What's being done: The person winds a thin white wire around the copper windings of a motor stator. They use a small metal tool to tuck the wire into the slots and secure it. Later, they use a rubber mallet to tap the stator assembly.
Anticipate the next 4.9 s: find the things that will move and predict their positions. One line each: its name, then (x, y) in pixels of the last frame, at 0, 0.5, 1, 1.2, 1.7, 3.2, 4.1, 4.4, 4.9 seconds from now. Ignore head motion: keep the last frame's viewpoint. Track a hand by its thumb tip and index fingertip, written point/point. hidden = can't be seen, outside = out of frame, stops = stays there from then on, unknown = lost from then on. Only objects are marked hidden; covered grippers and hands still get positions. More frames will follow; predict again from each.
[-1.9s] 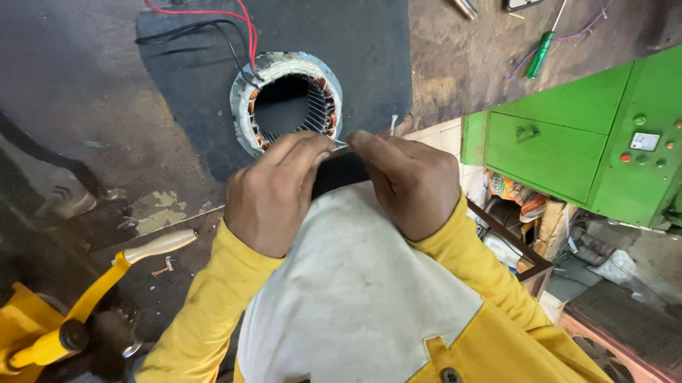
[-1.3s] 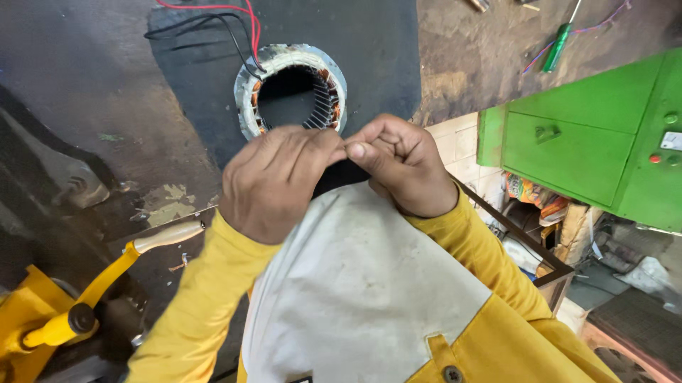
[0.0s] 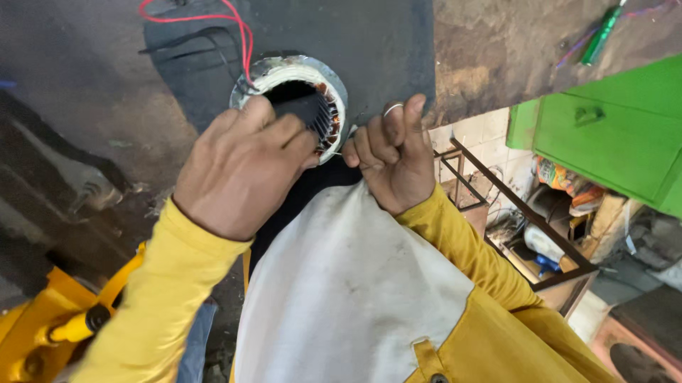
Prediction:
motor stator with copper windings: (290, 110) (291, 112) (301, 112) (305, 117) (339, 118) (349, 117) (357, 125) (361, 121) (361, 121)
thin white binding thread: (392, 107) (389, 109) (409, 102) (402, 97) (395, 110) (425, 105) (416, 110) (427, 95) (417, 102)
left hand: (317, 161)/(309, 144) (311, 163)/(315, 155) (319, 150)/(326, 133) (314, 148)/(331, 136) (351, 133)/(367, 118) (372, 148)/(372, 132) (396, 99)/(404, 85) (416, 37)/(416, 36) (396, 110)/(402, 89)
right hand: (426, 97)/(397, 141) (428, 90)/(398, 140) (445, 90)/(414, 135) (437, 90)/(407, 127) (487, 50)/(449, 88) (413, 115)/(397, 114) (407, 121)/(402, 123) (411, 120)/(404, 123) (412, 114)/(421, 107)

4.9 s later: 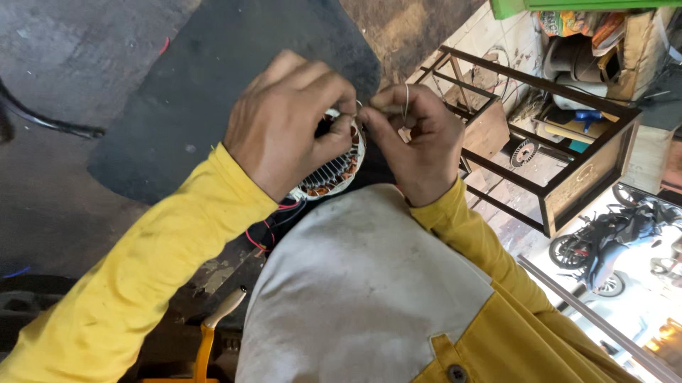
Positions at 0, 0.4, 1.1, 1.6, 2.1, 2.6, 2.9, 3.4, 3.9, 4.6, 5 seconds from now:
thin white binding thread: (362, 105) (353, 112) (373, 142) hidden hidden hidden (447, 90) (414, 112) (390, 148) hidden hidden
black-handled scissors: hidden hidden hidden outside outside outside outside outside outside (508, 61) (419, 105)
left hand: (346, 126)/(340, 108) (340, 130)/(334, 117) (335, 117)/(329, 87) (299, 76)/(301, 62) unknown
right hand: (364, 115)/(370, 103) (366, 119)/(359, 121) (370, 151)/(357, 123) (367, 122)/(339, 93) unknown

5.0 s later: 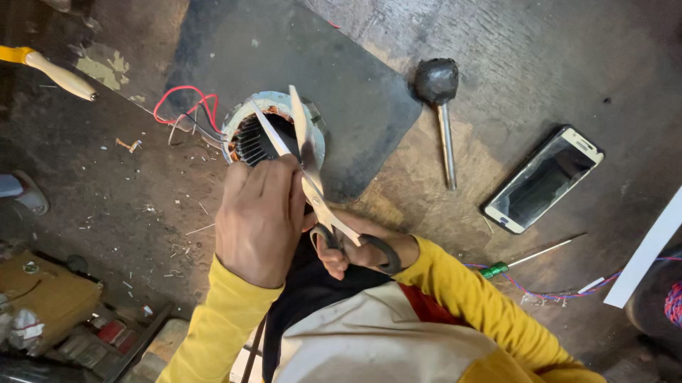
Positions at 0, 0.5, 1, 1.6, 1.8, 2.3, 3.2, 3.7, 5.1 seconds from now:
motor stator with copper windings: (274, 136) (274, 136) (274, 136) (281, 130) (244, 125) (257, 118) (265, 113) (267, 108) (278, 111)
black-handled scissors: (322, 207) (489, 165) (484, 38) (471, 44) stops
black rubber mallet with metal handle: (440, 102) (440, 102) (440, 102) (434, 97) (343, 130) (300, 7) (319, 138) (333, 133) (338, 126)
left hand: (302, 181)/(296, 167) (481, 141)/(480, 105) (252, 12)/outside (288, 115)/(261, 66) (286, 181)/(201, 117) (310, 150)/(214, 102) (314, 159)/(235, 95) (316, 160)/(242, 87) (313, 176)/(272, 77)
right hand: (337, 235)/(292, 223) (437, 216)/(492, 122) (488, 98)/(503, 57) (441, 174)/(433, 148) (379, 169)/(382, 132) (363, 148)/(315, 102) (389, 164)/(347, 140) (400, 163)/(364, 130) (381, 200)/(353, 157)

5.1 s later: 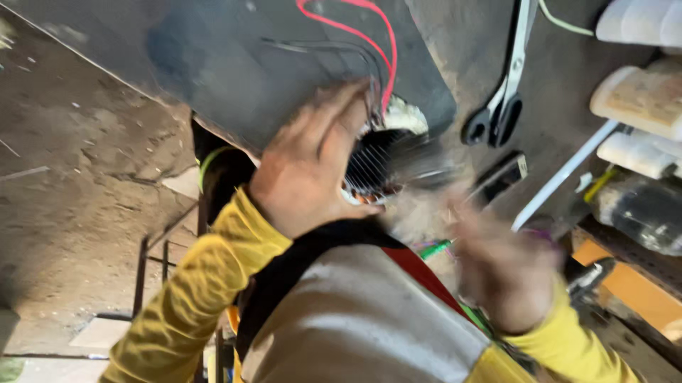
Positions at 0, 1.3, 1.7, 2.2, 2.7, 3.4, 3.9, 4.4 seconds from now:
motor stator with copper windings: (382, 151) (388, 165) (389, 180) (397, 170) (385, 177) (397, 188) (386, 183) (430, 197)
black rubber mallet with metal handle: (426, 168) (403, 191) (523, 192) (467, 178) (451, 177) (543, 213) (469, 137) (633, 263)
left hand: (378, 213)/(366, 94) (387, 214)/(355, 111) (375, 230)/(364, 108) (381, 220)/(373, 116) (385, 224)/(366, 122) (355, 294)/(378, 189) (353, 235)/(383, 115) (413, 257)/(393, 137)
right hand: (448, 243)/(431, 200) (451, 247)/(444, 230) (511, 259)/(486, 238) (449, 262)/(440, 259) (460, 242)/(458, 203) (518, 275)/(513, 221) (433, 178)/(468, 149) (610, 318)/(596, 255)

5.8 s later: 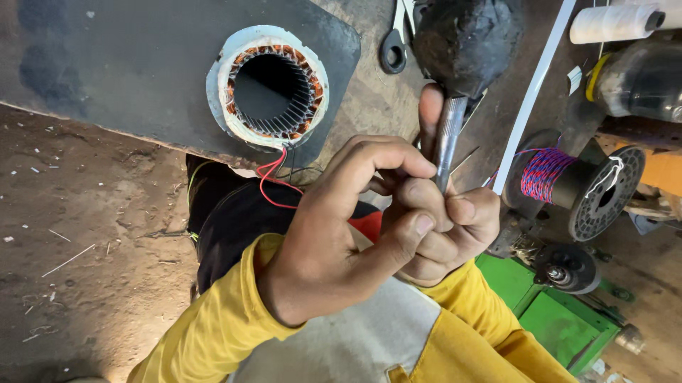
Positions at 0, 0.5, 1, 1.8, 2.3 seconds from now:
black rubber mallet with metal handle: (462, 69) (455, 88) (309, 122) (313, 126) (419, 27)
left hand: (422, 214)/(413, 168) (318, 173)/(247, 71) (301, 157)/(241, 25) (293, 168)/(241, 25) (294, 161)/(258, 33)
right hand: (465, 210)/(425, 102) (459, 170)/(433, 105) (382, 174)/(336, 125) (372, 168)/(349, 129) (453, 133)/(453, 81)

